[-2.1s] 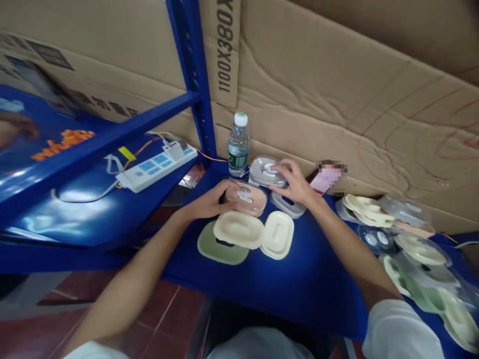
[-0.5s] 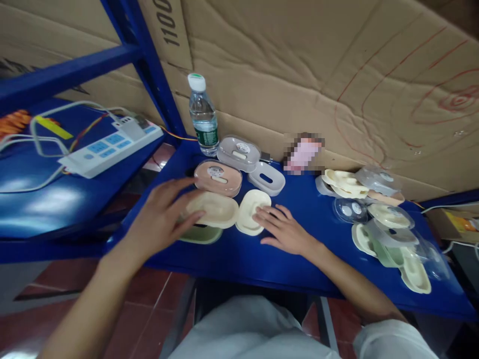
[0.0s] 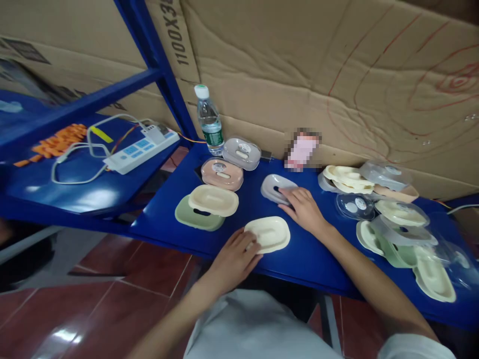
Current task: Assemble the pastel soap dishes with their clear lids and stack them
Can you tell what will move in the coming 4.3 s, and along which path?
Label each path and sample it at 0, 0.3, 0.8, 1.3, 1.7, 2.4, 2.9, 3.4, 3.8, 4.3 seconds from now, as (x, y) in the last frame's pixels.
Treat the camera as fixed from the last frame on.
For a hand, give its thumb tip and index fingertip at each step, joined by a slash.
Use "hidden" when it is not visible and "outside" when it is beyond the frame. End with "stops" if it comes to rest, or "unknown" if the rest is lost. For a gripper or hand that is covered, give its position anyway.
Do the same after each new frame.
cream soap dish tray: (268, 234) (277, 224) hidden hidden hidden hidden hidden hidden hidden hidden
grey slotted soap dish: (278, 188) (279, 210) (277, 216) (275, 215) (288, 218) (288, 204) (296, 218) (296, 218) (295, 219) (296, 210)
clear lid with sticker: (356, 205) (356, 205) (356, 205) (356, 205) (353, 204) (334, 211) (333, 206) (330, 205) (295, 215) (296, 208)
left hand: (261, 254)/(263, 250) (264, 229)/(275, 215) (263, 234)/(269, 227) (261, 233)/(269, 225) (270, 231)/(277, 227) (275, 217)/(279, 213) (279, 228)/(283, 224) (278, 228)/(292, 211) (281, 227)/(294, 211) (279, 218)/(289, 210)
right hand: (280, 204)/(277, 190) (291, 225)/(280, 219) (288, 233)/(274, 227) (303, 228)/(296, 215) (343, 212)/(343, 196) (322, 221)/(323, 200) (324, 210)/(327, 197) (339, 213)/(345, 209) (308, 225)/(296, 215) (308, 224)/(302, 202)

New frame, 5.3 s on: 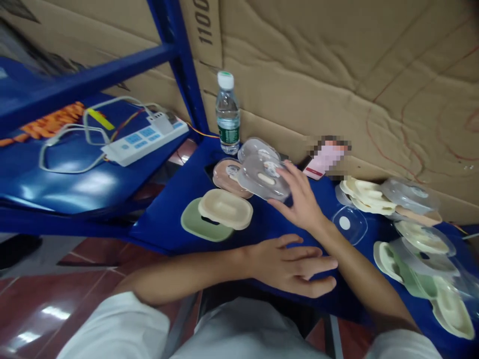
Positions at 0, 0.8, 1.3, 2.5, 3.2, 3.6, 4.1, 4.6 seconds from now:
grey slotted soap dish: (263, 178) (236, 172) stops
clear lid with sticker: (265, 173) (237, 165) stops
cream soap dish tray: (226, 208) (226, 208) (226, 208) (263, 227) (305, 230) (303, 226) hidden hidden
green slotted soap dish: (204, 223) (204, 223) (204, 223) (246, 288) (303, 213) (302, 211) (299, 209) (305, 219)
clear lid with sticker: (349, 224) (349, 224) (349, 224) (349, 224) (349, 224) (349, 224) (347, 215) (319, 215)
left hand: (305, 279)/(325, 289) (307, 251)/(320, 249) (302, 251)/(311, 250) (222, 299)/(237, 294) (297, 233)/(306, 225) (294, 224)/(309, 214) (288, 220)/(295, 210) (293, 232)/(306, 195)
right hand: (271, 202)/(277, 169) (252, 200)/(255, 165) (336, 245)/(335, 231) (277, 256)/(268, 235) (321, 232)/(316, 212) (315, 233)/(307, 219) (348, 232)/(343, 225) (343, 214)/(337, 206)

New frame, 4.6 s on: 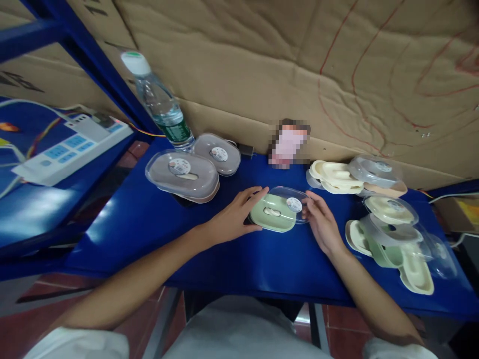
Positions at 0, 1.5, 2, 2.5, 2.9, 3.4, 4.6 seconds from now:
green slotted soap dish: (273, 212) (161, 235) (161, 241) stops
clear lid with sticker: (288, 205) (159, 228) stops
cream soap dish tray: (335, 176) (333, 180) (274, 215) (248, 235) (264, 227) (270, 230) hidden
cream soap dish tray: hidden hidden (316, 225) (308, 221) (308, 217) stops
grey slotted soap dish: hidden hidden (321, 184) (321, 184) (321, 184) (329, 187) (262, 235)
cream soap dish tray: hidden hidden (349, 194) (349, 194) (347, 189) (351, 197) (344, 212)
left hand: (261, 228)/(268, 188) (135, 262)/(124, 221) (267, 247)/(272, 225) (234, 255)/(234, 250) (255, 245)/(257, 236) (258, 246)/(261, 231) (250, 255)/(254, 232)
right hand: (310, 201)/(306, 193) (327, 194)/(326, 187) (277, 243)/(270, 231) (289, 236)/(283, 217) (328, 205)/(326, 189) (334, 196)/(332, 191) (266, 264)/(249, 259)

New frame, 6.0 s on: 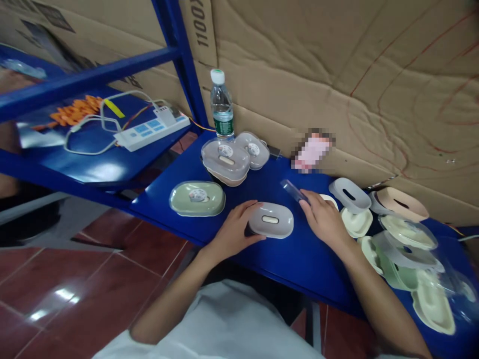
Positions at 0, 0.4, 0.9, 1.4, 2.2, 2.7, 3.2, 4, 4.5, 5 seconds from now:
cream soap dish tray: (328, 203) (328, 203) (328, 203) (328, 203) (328, 203) (328, 203) (327, 206) (305, 201) hidden hidden
grey slotted soap dish: (271, 219) (266, 227) (273, 226) (272, 222) (182, 198) (199, 188) (206, 182) stops
clear lid with sticker: (295, 191) (268, 223) (274, 221) (273, 220) (177, 194) (196, 182) (202, 178) stops
grey slotted soap dish: (350, 193) (350, 193) (350, 193) (350, 193) (350, 193) (350, 193) (350, 193) (328, 192) (301, 201) (304, 201)
left hand: (262, 236)/(262, 204) (264, 242)/(268, 210) (266, 242)/(270, 211) (264, 241)/(269, 210) (181, 220)/(171, 188) (193, 207)/(179, 169) (209, 235)/(199, 228) (282, 214)/(293, 199) (285, 211)/(293, 201) (284, 210)/(294, 201)
right hand: (301, 203)/(299, 191) (276, 242)/(265, 227) (284, 244)/(277, 225) (283, 242)/(277, 221) (282, 242)/(276, 220) (281, 240)/(274, 220) (301, 224)/(298, 207) (330, 208)/(322, 199) (303, 220)/(298, 205) (393, 216)/(424, 205)

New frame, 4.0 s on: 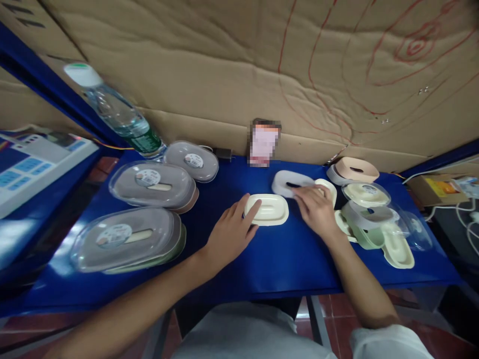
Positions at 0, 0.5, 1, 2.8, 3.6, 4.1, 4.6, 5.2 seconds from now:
grey slotted soap dish: (292, 183) (268, 204) (271, 202) (266, 204) (265, 207) (261, 208) (260, 202) (260, 234)
clear lid with sticker: (366, 193) (366, 193) (366, 193) (295, 178) (304, 178) (294, 196) (285, 190) (295, 214)
left hand: (253, 223)/(259, 202) (254, 218)/(261, 204) (253, 218)/(261, 204) (241, 213)/(255, 205) (242, 224)/(253, 210) (243, 223)/(250, 212) (243, 220)/(249, 213) (243, 256)/(246, 244)
right hand: (298, 199)/(289, 192) (275, 222)/(267, 207) (355, 188)/(377, 169) (289, 197)/(291, 191) (296, 191)/(305, 187) (290, 210)/(297, 195) (280, 208)/(281, 189) (291, 235)/(298, 212)

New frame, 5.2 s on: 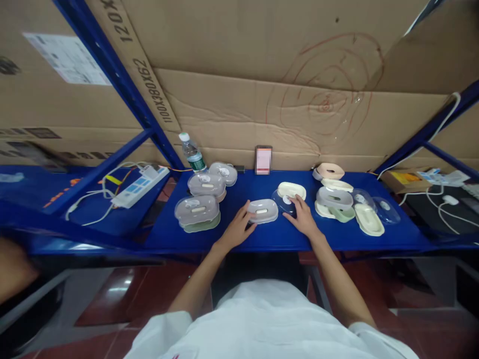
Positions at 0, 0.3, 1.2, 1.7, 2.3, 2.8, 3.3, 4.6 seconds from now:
grey slotted soap dish: (263, 210) (260, 211) (255, 226) (258, 218) (260, 206) (263, 205) (279, 187) (283, 178)
cream soap dish tray: (292, 190) (292, 190) (292, 190) (292, 190) (292, 190) (292, 190) (292, 190) (269, 210)
clear lid with sticker: (285, 200) (285, 203) (287, 215) (285, 211) (261, 203) (263, 202) (280, 184) (283, 175)
left hand: (254, 226)/(256, 220) (252, 226)/(256, 218) (242, 237)/(251, 222) (247, 232)/(255, 219) (255, 216)/(252, 190) (253, 213)/(254, 194) (268, 238)/(279, 232) (263, 222)/(267, 220)
right hand: (285, 215)/(289, 201) (286, 217)/(289, 203) (287, 227)/(291, 212) (285, 224)/(289, 210) (267, 216)/(262, 201) (271, 214)/(264, 199) (285, 196)/(285, 184) (316, 202)/(319, 194)

